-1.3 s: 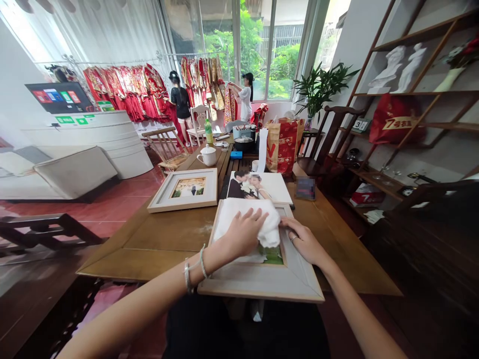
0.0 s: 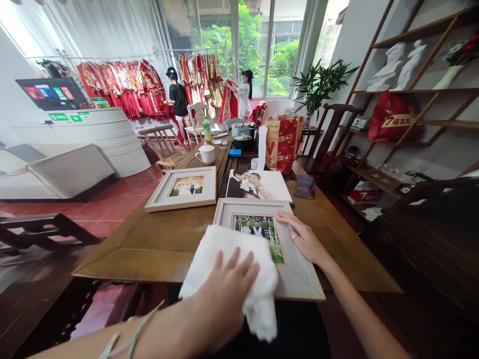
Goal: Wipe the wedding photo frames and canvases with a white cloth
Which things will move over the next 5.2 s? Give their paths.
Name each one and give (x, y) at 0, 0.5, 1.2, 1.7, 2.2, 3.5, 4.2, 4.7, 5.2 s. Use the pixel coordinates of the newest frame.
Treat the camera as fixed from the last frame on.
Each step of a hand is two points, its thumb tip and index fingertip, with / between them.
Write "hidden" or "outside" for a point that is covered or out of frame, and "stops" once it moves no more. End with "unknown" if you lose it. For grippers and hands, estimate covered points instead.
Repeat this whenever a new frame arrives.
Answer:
white cloth: (232, 273) (229, 237) (254, 253) (268, 298) (227, 214) (229, 300) (246, 228) (243, 243) (259, 256)
left hand: (236, 305)/(261, 268) (235, 255)/(249, 227) (259, 272)/(270, 238) (281, 335)/(293, 288) (228, 232)/(242, 209) (217, 344)/(251, 273) (254, 248)/(265, 218) (253, 265)/(262, 229) (267, 274)/(277, 240)

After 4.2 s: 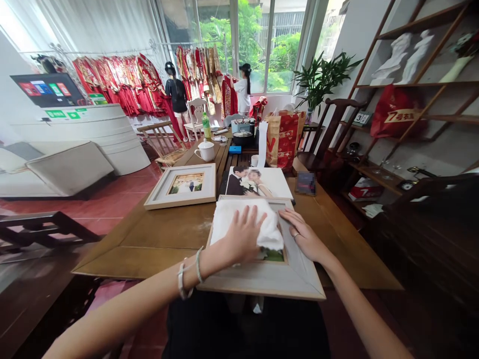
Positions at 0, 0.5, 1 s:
white cloth: (245, 225) (243, 241) (259, 253)
left hand: (254, 246)/(265, 215) (253, 263)/(262, 227) (267, 272)/(277, 238)

